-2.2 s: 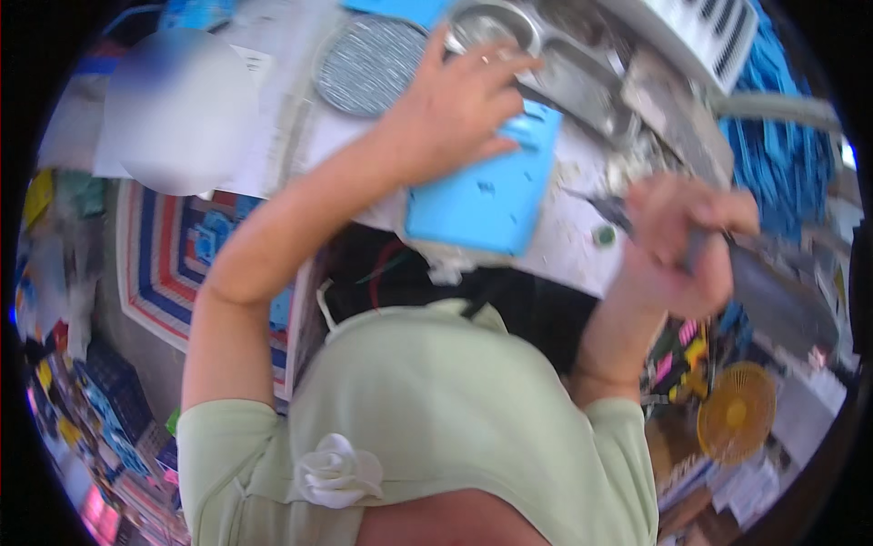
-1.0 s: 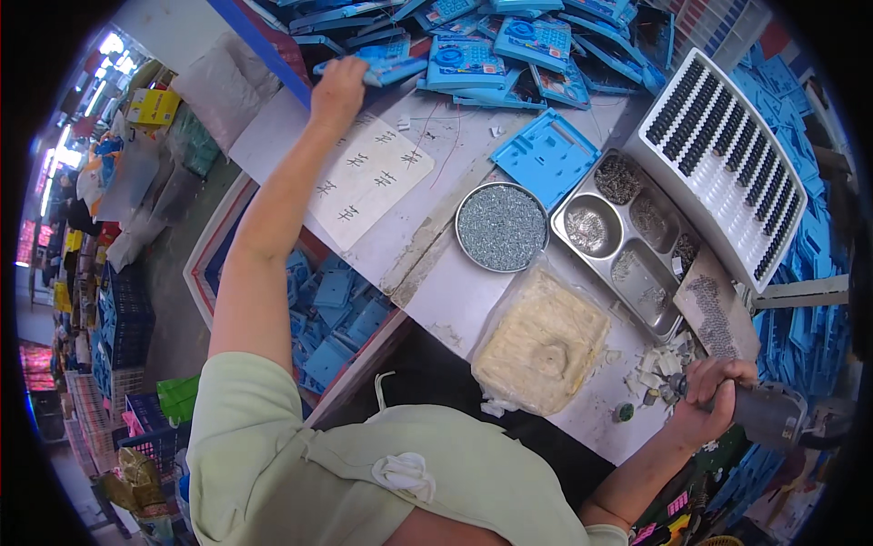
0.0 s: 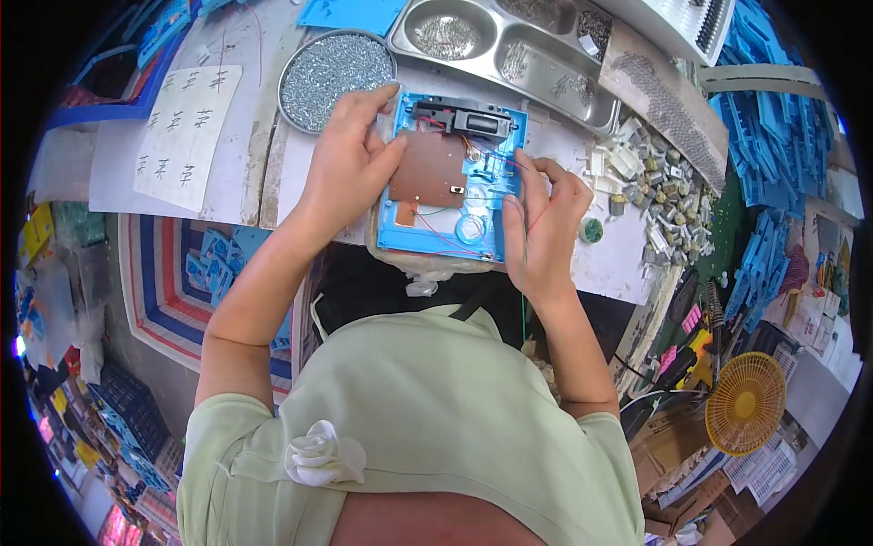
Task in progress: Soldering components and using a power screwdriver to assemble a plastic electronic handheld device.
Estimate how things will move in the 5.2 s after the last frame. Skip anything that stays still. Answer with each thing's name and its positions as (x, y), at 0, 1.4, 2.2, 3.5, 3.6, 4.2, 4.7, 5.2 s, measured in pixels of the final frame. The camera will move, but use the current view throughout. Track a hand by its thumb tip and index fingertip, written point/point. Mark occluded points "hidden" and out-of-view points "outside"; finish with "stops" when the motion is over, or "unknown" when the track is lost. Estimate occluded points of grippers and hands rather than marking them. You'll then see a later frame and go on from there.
open blue device casing with circuit board: (450, 177) (468, 165) (470, 167) (466, 163) (471, 168) stops
small round black speaker: hidden hidden hidden hidden hidden hidden (510, 203) (486, 217)
left hand: (398, 140)/(398, 89) (469, 262)/(477, 252) (490, 221)/(507, 194) (401, 244)/(404, 225) (404, 244)/(406, 230) (399, 251)/(400, 237) (399, 244)/(403, 228) (389, 251)/(401, 230)
right hand: (505, 206)/(524, 154) (538, 313)/(522, 272) (537, 236)/(528, 213) (447, 257)/(445, 219) (599, 170)/(606, 152) outside (527, 207)/(527, 192) (496, 227)/(494, 212)

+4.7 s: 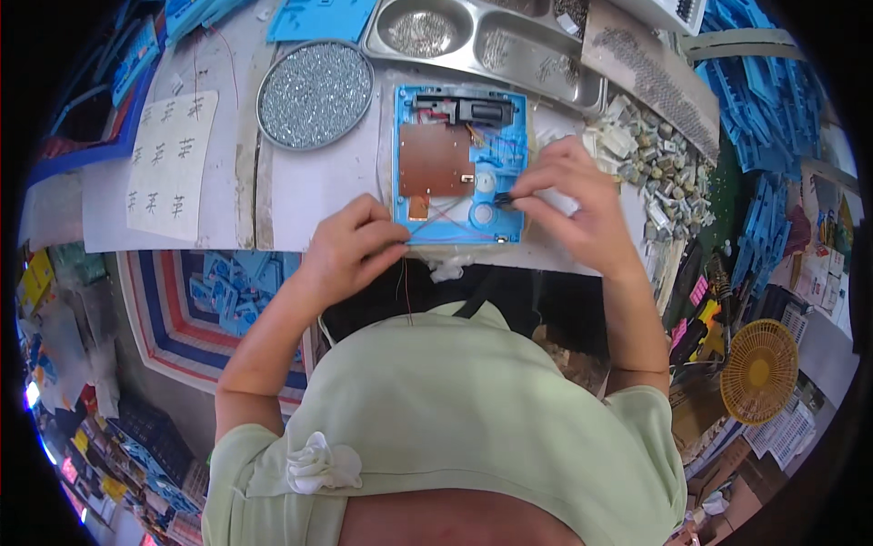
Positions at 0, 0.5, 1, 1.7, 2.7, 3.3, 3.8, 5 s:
small round black speaker: (503, 201) (482, 216) stops
white plastic slider piece: hidden hidden hidden hidden hidden (622, 152) (573, 192) (561, 222)
small metal spring: hidden hidden hidden hidden hidden (511, 80) (516, 200) (524, 219)
left hand: (398, 250)/(400, 235) (389, 260)/(398, 237) (366, 273)/(373, 251) (377, 245)/(382, 225) (514, 64)/(513, 55) (510, 69)/(501, 68) (494, 214)/(510, 202) (495, 193)/(492, 183)
right hand: (522, 201)/(520, 186) (494, 223)/(489, 209) (518, 220)/(519, 201) (649, 167)/(647, 150) (614, 208)/(626, 195) (628, 160)/(630, 147) (569, 202)/(577, 182) (563, 241)/(568, 217)

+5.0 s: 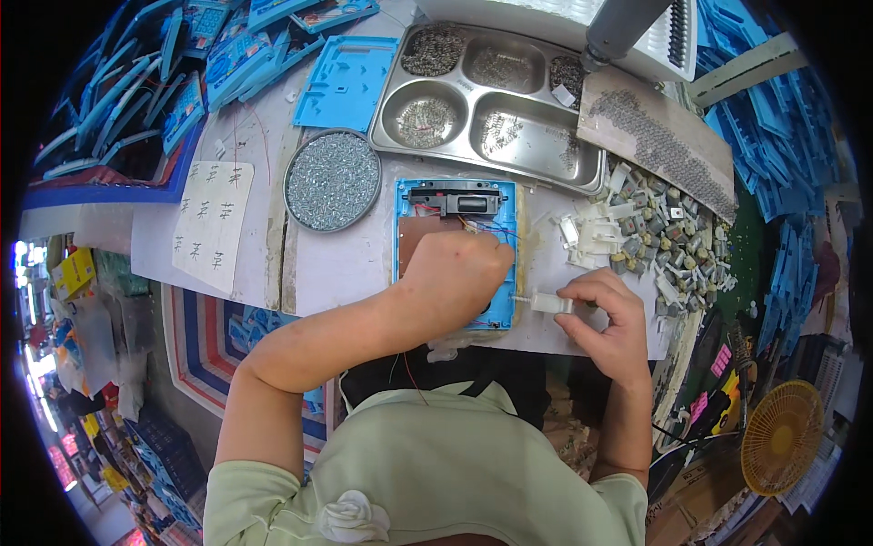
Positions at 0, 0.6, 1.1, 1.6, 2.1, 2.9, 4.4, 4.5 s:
white plastic slider piece: (550, 303) (491, 270) (481, 270) (492, 273) stops
small metal spring: (522, 299) (471, 269) hidden hidden hidden hidden hidden hidden
small silver motor with white bracket: hidden hidden hidden hidden (576, 290) (632, 298) (538, 309) (535, 309)
left hand: (497, 273)/(493, 263) (458, 260)/(451, 255) (455, 258)/(447, 255) (475, 288)/(477, 271) (578, 308)/(574, 286) (624, 159)/(619, 147) (505, 325)/(516, 297) (505, 324)/(515, 292)
right hand: (562, 320)/(566, 295) (515, 285)/(507, 262) (505, 290)/(493, 268) (641, 236)/(646, 248) (592, 297)/(601, 275) (639, 306)/(644, 307) (536, 332)/(540, 281) (532, 331)/(536, 281)

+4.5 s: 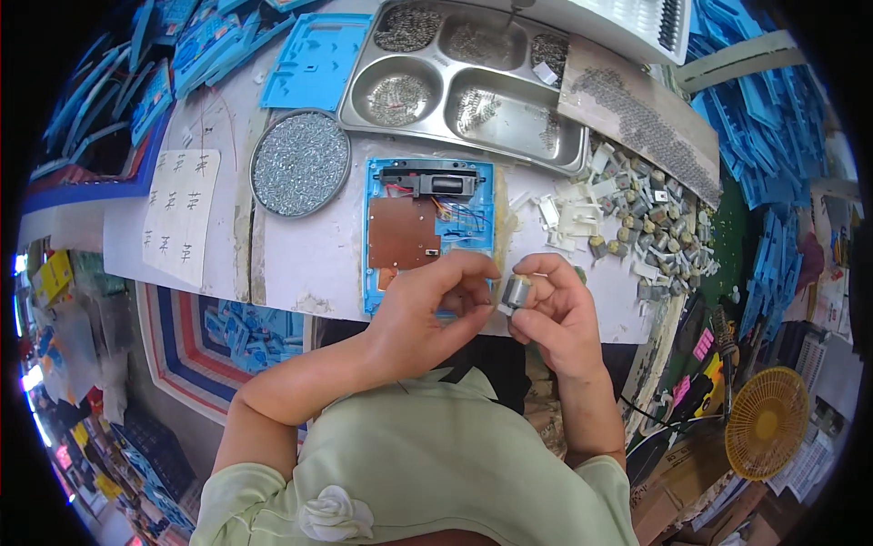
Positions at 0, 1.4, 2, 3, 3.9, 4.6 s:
small silver motor with white bracket: (514, 293) (487, 322) (554, 273) (476, 221) hidden hidden
left hand: (482, 310)/(493, 277) (462, 322)/(465, 310) (447, 231)/(465, 211) (409, 237)/(415, 220) (402, 242)/(407, 225) (408, 231)/(404, 203)
right hand: (512, 316)/(514, 264) (484, 332)/(499, 315) (544, 287)/(565, 269) (492, 227)/(494, 207) (438, 220)/(434, 207) (448, 217)/(440, 201)

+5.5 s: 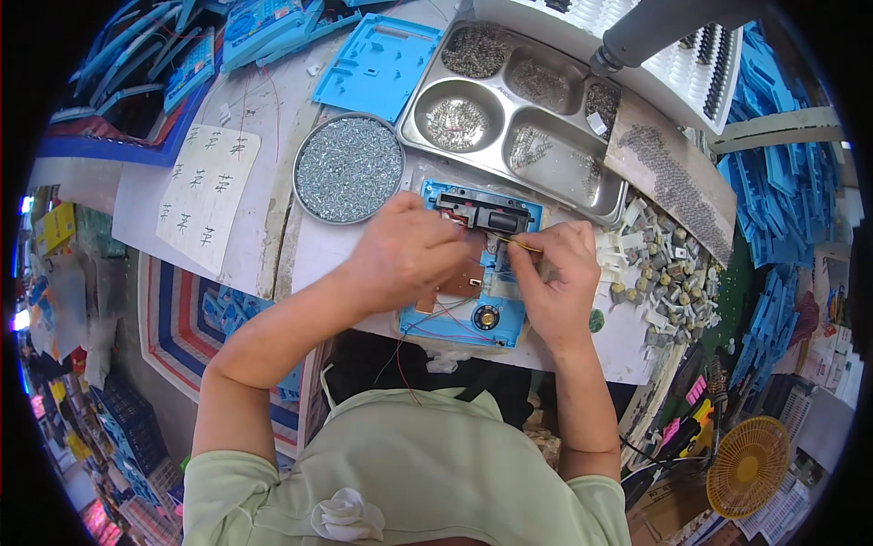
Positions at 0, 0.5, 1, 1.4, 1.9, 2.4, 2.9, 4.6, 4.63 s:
black-handled soldering iron: hidden hidden hidden (713, 431) (691, 437) (581, 353) (577, 347) (580, 340) (580, 339)
left hand: (458, 260)/(464, 252) (500, 272)/(520, 246) (501, 256)/(512, 249) (504, 266)/(511, 256) (494, 270)/(504, 259) (495, 269)/(506, 260) (498, 269)/(508, 259) (497, 260)/(512, 252) (497, 260)/(513, 252)
right hand: (514, 250)/(518, 243) (513, 254)/(520, 245) (612, 319)/(619, 314) (711, 435)/(710, 425) (694, 461)/(696, 444) (571, 358)/(585, 341) (563, 355)/(579, 339) (566, 346)/(584, 330) (565, 345)/(584, 329)

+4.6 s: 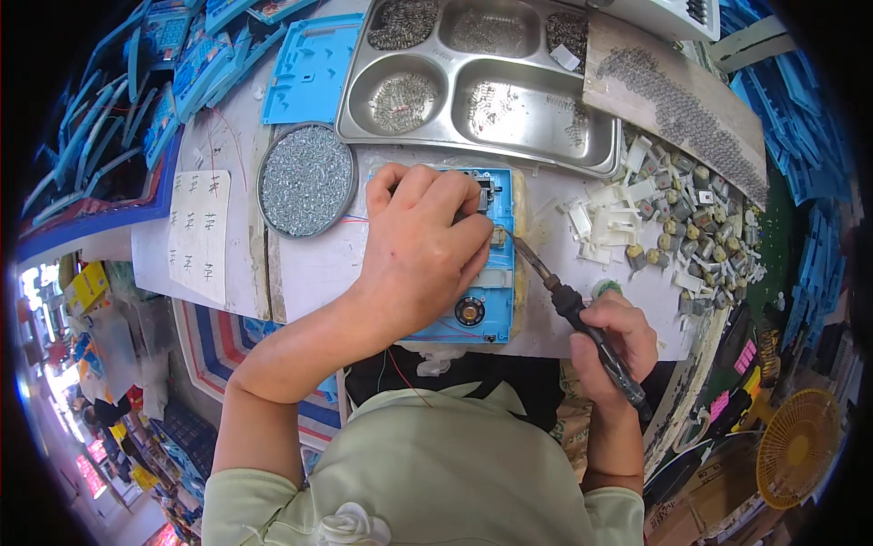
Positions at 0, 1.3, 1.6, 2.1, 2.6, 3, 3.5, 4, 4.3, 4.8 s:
black-handled soldering iron: (584, 325) (581, 336) (590, 332) (577, 332) (565, 338) (564, 338) (572, 341) (560, 339) (572, 338) (574, 339)
left hand: (473, 243)/(485, 232) (469, 247)/(487, 231) (451, 278)/(479, 261) (475, 255)/(488, 243) (475, 255)/(486, 244) (475, 255)/(484, 245) (472, 259)/(485, 247) (477, 257)/(477, 255) (471, 259)/(486, 246) (471, 256)/(488, 244)
right hand: (567, 333)/(586, 313) (566, 344)/(586, 332) (577, 337)/(596, 325) (564, 340)/(583, 327) (548, 347)/(566, 334) (548, 346)/(566, 334) (557, 349)/(575, 337) (546, 346)/(561, 334) (556, 347)/(572, 335) (558, 349)/(577, 337)

